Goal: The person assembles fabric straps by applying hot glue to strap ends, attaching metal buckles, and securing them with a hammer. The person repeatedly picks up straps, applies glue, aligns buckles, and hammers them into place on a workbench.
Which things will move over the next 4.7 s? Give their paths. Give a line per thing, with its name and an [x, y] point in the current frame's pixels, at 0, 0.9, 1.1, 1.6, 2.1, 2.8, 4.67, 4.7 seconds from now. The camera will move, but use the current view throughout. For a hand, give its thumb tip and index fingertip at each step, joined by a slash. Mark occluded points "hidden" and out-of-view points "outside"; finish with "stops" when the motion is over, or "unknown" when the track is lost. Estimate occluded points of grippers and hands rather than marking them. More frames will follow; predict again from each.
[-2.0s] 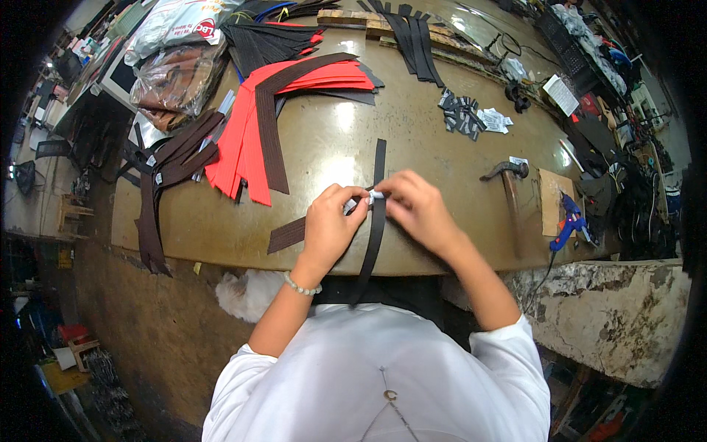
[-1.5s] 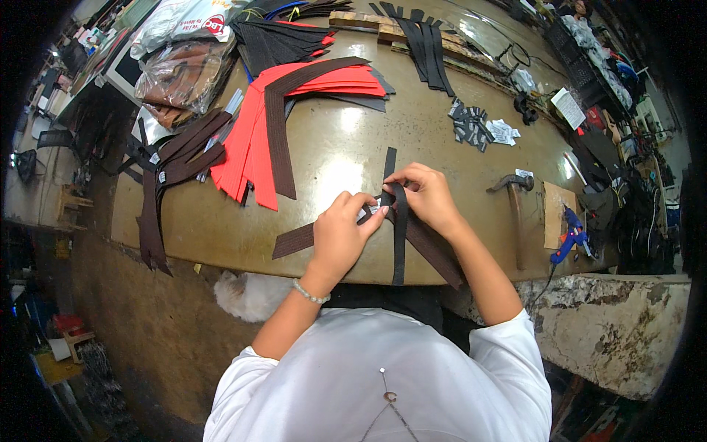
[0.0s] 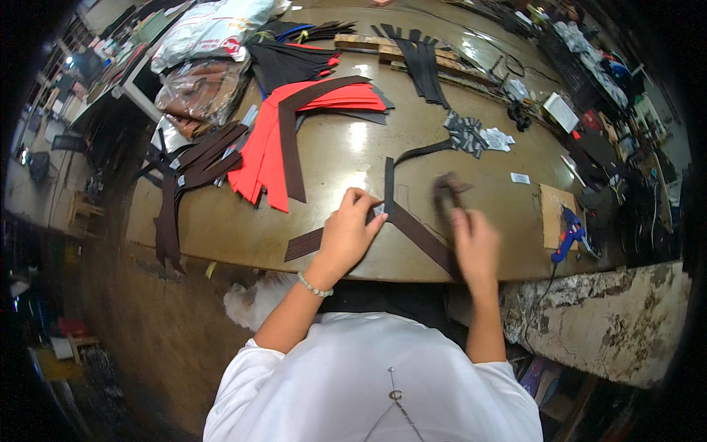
claw hammer with wooden handle: [454, 201] [504, 200] [505, 201] hidden hidden [504, 204] stops
blue hot glue gun: [571, 233] [571, 233] [571, 233] [571, 233] [571, 233] [571, 233] [538, 192] [514, 193]
brown V-shaped strap: [398, 217] [173, 197] [173, 194] [172, 190] [172, 190] [172, 190] hidden hidden
narrow black strap: [390, 182] [158, 165] [162, 150] [155, 164] [155, 164] [155, 164] hidden hidden
narrow black strap: hidden hidden hidden [438, 80] [436, 85] [395, 150] [383, 180] [383, 181]
left hand: [384, 217]/[375, 204] [164, 177]/[161, 178] [162, 157]/[156, 157] [338, 215]/[341, 206] [345, 217]/[347, 209] [381, 224]/[378, 229] [376, 283]/[376, 274] [376, 283]/[376, 274]
right hand: [457, 217]/[465, 220] [503, 213]/[515, 211] [502, 213]/[514, 211] [451, 111]/[458, 112] [444, 98]/[449, 101] [384, 229]/[379, 227] [536, 206]/[542, 205] [517, 210]/[524, 204]

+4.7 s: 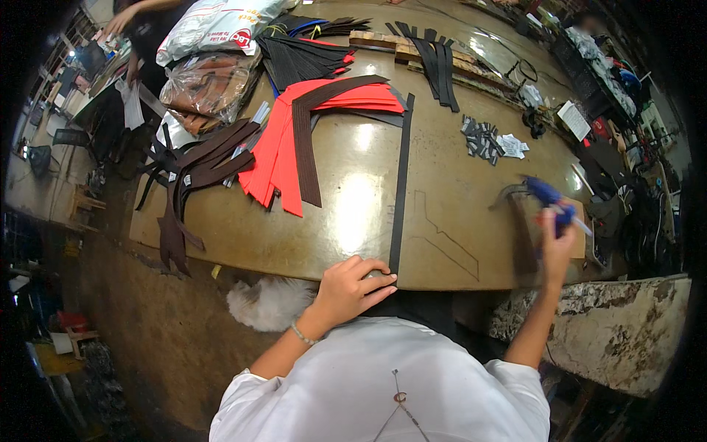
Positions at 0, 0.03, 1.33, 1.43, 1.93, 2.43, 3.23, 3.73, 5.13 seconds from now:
blue hot glue gun: [551, 201] [528, 202] [582, 233] [580, 234] [581, 241] [581, 241] [581, 241] [581, 241] [450, 190]
brown V-shaped strap: [303, 105] [303, 105] [303, 105] [302, 106] [333, 84] [394, 181] [395, 204] [394, 204] [402, 207]
left hand: [391, 289]/[391, 281] [391, 289]/[391, 281] [326, 161]/[312, 156] [313, 125]/[292, 127] [342, 101]/[320, 93] [392, 200]/[389, 180] [389, 287]/[390, 278] [387, 283]/[389, 276] [384, 220]/[390, 211]
right hand: [548, 215]/[553, 214] [530, 219]/[537, 212] [578, 227]/[577, 241] [575, 241]/[572, 262] [537, 202]/[541, 193] [411, 187]/[412, 173] [405, 209]/[405, 196] [405, 215]/[400, 199] [441, 201]/[456, 183]

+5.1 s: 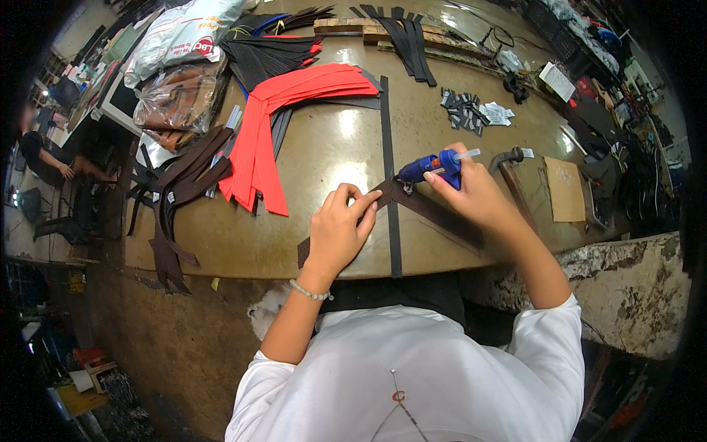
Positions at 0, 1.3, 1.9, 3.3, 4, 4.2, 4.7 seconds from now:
blue hot glue gun: [435, 167] [578, 198] stops
brown V-shaped strap: [389, 191] [395, 190] [397, 207] [403, 211] [397, 212] [396, 212] [401, 208]
small fabric label: hidden [477, 130] [458, 174] [392, 214] stops
left hand: [373, 207]/[378, 197] [368, 208]/[371, 197] [372, 225]/[372, 214] [382, 216]/[378, 207] [383, 220]/[383, 204] [384, 220]/[383, 205] [393, 216]/[386, 197]
right hand: [429, 179]/[443, 159] [479, 130]/[486, 130] [450, 177]/[455, 176] [409, 276]/[408, 255] [394, 200]/[394, 197] [394, 200]/[395, 196] [392, 188]/[400, 184]

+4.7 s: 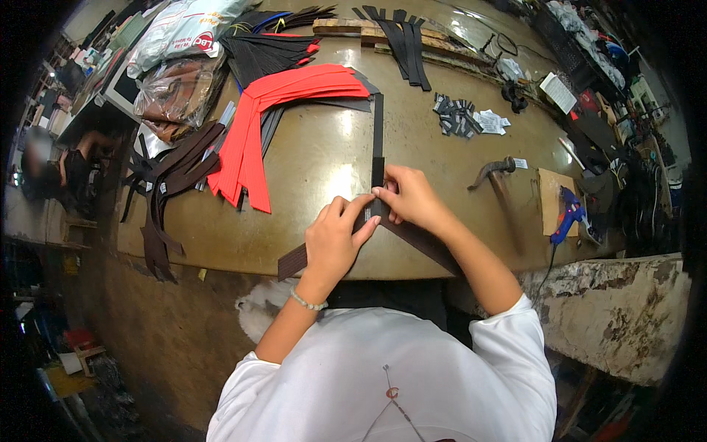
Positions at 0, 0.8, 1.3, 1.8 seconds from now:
claw hammer with wooden handle: [499, 189] [499, 189] [403, 215] [477, 199]
narrow black strap: [378, 164] [380, 163] [380, 163] [391, 170]
left hand: [376, 219]/[370, 200] [351, 225]/[351, 217] [361, 219]/[359, 213] [374, 225]/[362, 214]
right hand: [377, 191]/[387, 188] [459, 204]/[466, 188] [407, 232]/[419, 233] [473, 213]/[483, 210]

